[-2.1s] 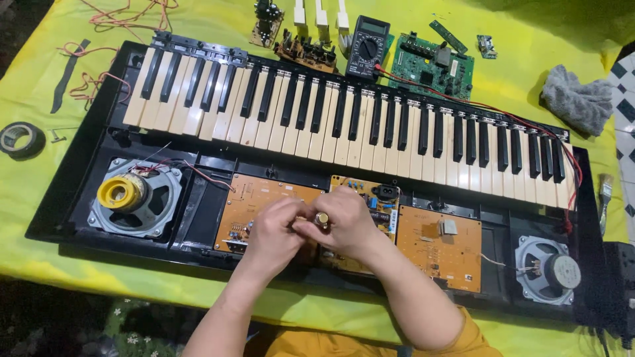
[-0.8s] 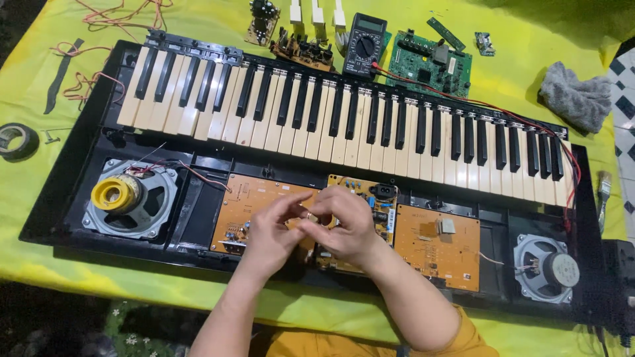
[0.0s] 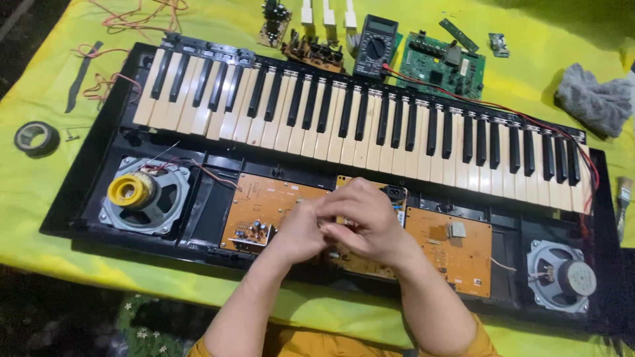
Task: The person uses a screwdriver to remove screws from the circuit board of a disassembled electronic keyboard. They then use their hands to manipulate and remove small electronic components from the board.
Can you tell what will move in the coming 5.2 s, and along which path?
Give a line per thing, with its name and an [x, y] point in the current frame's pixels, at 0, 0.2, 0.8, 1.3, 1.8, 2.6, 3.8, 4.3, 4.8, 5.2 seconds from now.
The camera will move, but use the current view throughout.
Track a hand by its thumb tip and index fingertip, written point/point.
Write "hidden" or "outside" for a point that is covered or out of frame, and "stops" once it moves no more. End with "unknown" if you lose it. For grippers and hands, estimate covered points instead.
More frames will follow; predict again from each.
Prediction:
clear-handled screwdriver with brass cap: [327, 222] [321, 222] [334, 233] [335, 227] [335, 209] [331, 221] [363, 170] [362, 172] [360, 212] [355, 253]
left hand: [340, 226]/[339, 197] [337, 228]/[338, 199] [337, 248]/[342, 229] [352, 243]/[348, 226] [341, 234]/[333, 206] [340, 241]/[337, 223] [289, 226]/[282, 218] [289, 227]/[282, 221] [290, 228]/[283, 223] [291, 231]/[286, 224]
right hand: [321, 225]/[318, 213] [317, 224]/[318, 212] [321, 246]/[317, 237] [320, 240]/[314, 220] [320, 212]/[328, 209] [310, 231]/[319, 216] [356, 169]/[361, 164] [357, 173]/[361, 165] [359, 211]/[357, 205] [351, 261]/[352, 258]

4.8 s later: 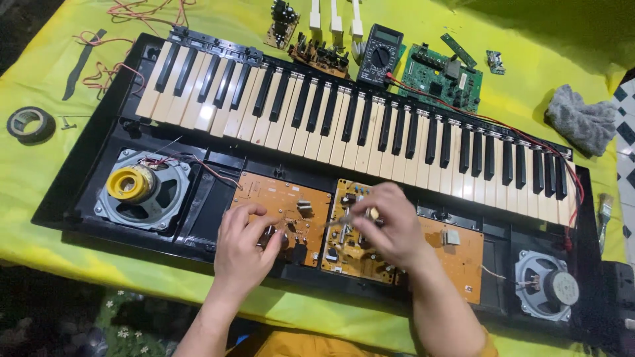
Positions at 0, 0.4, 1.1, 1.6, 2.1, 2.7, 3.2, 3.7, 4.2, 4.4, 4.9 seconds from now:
clear-handled screwdriver with brass cap: [355, 217] [348, 258] [354, 267] [348, 271] [350, 275] [349, 276] [363, 268] [358, 254] [359, 253] stops
left hand: [283, 229]/[276, 223] [284, 232]/[280, 225] [281, 244]/[281, 237] [294, 255]/[293, 255] [312, 263]/[306, 260] [318, 263]/[309, 263] [320, 263]/[315, 267] [322, 258]/[319, 255] stops
right hand: [355, 216]/[352, 210] [345, 266]/[345, 262] [355, 273]/[356, 271] [348, 277]/[345, 277] [349, 281]/[350, 280] [345, 281]/[347, 280] [366, 267]/[358, 272] [357, 254]/[357, 249] [359, 252]/[358, 250] [358, 251]/[358, 248] [362, 249]/[360, 246]

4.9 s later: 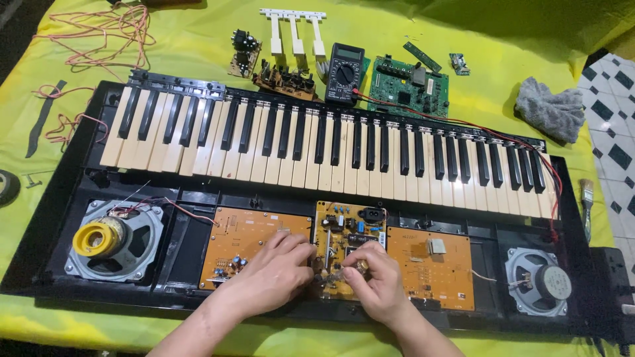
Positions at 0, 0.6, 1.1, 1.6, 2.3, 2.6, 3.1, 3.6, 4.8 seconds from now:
clear-handled screwdriver with brass cap: [345, 272] [345, 271] [343, 278] [342, 281] [344, 287] [343, 288] [339, 293] [335, 293] [338, 299]
left hand: [307, 282]/[303, 279] [307, 283]/[300, 280] [306, 282]/[300, 278] [308, 283]/[304, 278] [305, 291]/[297, 292] [310, 297]/[300, 294] [292, 291]/[292, 287] [305, 321]/[292, 305] [310, 322]/[295, 305]
right hand: [346, 270]/[343, 267] [345, 268]/[343, 265] [341, 279]/[340, 275] [341, 284]/[340, 280] [346, 291]/[343, 289] [344, 292]/[343, 292] [341, 296]/[341, 295] [340, 296]/[340, 294] [337, 308]/[328, 295]

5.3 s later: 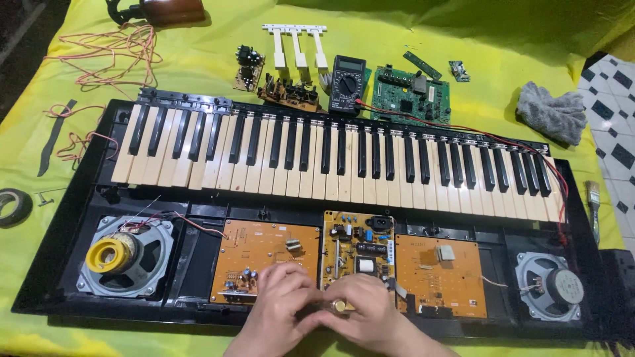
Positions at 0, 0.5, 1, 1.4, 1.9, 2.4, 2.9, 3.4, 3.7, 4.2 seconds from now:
clear-handled screwdriver with brass cap: [336, 306] [328, 306] [323, 307] [322, 306] [321, 304] [321, 302] [317, 304] [316, 318] [324, 312] [371, 302]
left hand: [334, 320]/[323, 303] [326, 322]/[329, 300] [328, 318]/[335, 299] [320, 320]/[321, 308] [318, 315]/[322, 300] [325, 317]/[327, 296] [327, 316]/[326, 296] [318, 326]/[323, 286] [330, 325]/[343, 287] [293, 318]/[288, 315]
right hand: [314, 316]/[327, 300] [311, 315]/[317, 298] [313, 314]/[322, 301] [327, 321]/[318, 312] [312, 313]/[318, 297] [316, 308]/[330, 303] [313, 308]/[326, 302] [309, 330]/[320, 319] [323, 327]/[322, 301] [377, 308]/[375, 300]

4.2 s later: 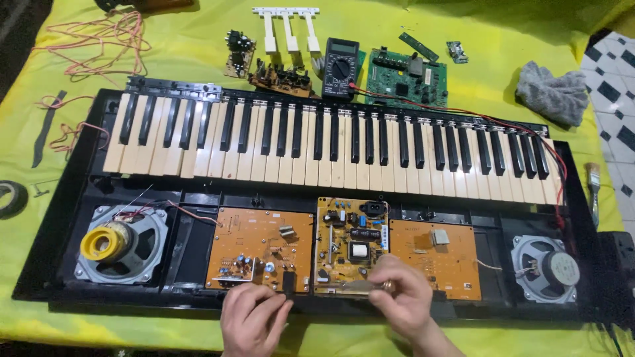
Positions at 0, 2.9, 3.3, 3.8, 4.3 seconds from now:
clear-handled screwdriver with brass cap: [365, 287] [427, 217] [436, 221] stops
left hand: [288, 303]/[283, 300] [241, 309]/[238, 307] [250, 295]/[249, 290] [251, 285]/[252, 283] [250, 287]/[251, 282]
right hand: [370, 292]/[369, 285] [409, 218]/[416, 215] [418, 220]/[422, 213] stops

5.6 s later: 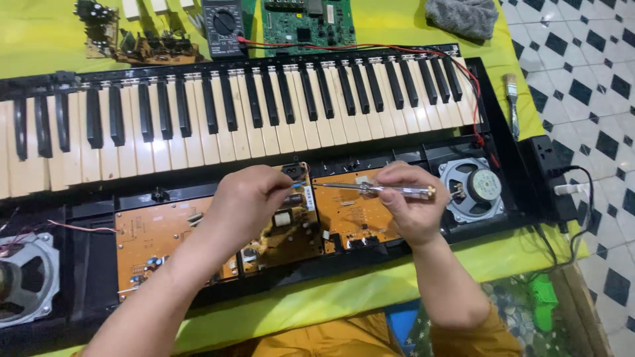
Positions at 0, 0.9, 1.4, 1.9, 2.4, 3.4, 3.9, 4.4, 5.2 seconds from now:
clear-handled screwdriver with brass cap: [382, 188] [407, 187] [408, 189] [404, 192] [396, 195] [351, 181] [345, 179] [340, 168] [341, 171]
left hand: [284, 190]/[292, 181] [309, 187]/[316, 185] [307, 172]/[312, 173] [316, 172]/[327, 165] [317, 168]/[338, 161] [317, 179]/[334, 144] [317, 182]/[334, 146] [326, 183]/[336, 176] [324, 184]/[328, 180]
right hand: [378, 189]/[380, 182] [421, 185]/[414, 181] [412, 187]/[411, 183] [401, 192]/[404, 188] [391, 197]/[395, 192] [336, 186]/[340, 176] [332, 186]/[334, 177] [319, 176]/[337, 168] [319, 174]/[334, 170]

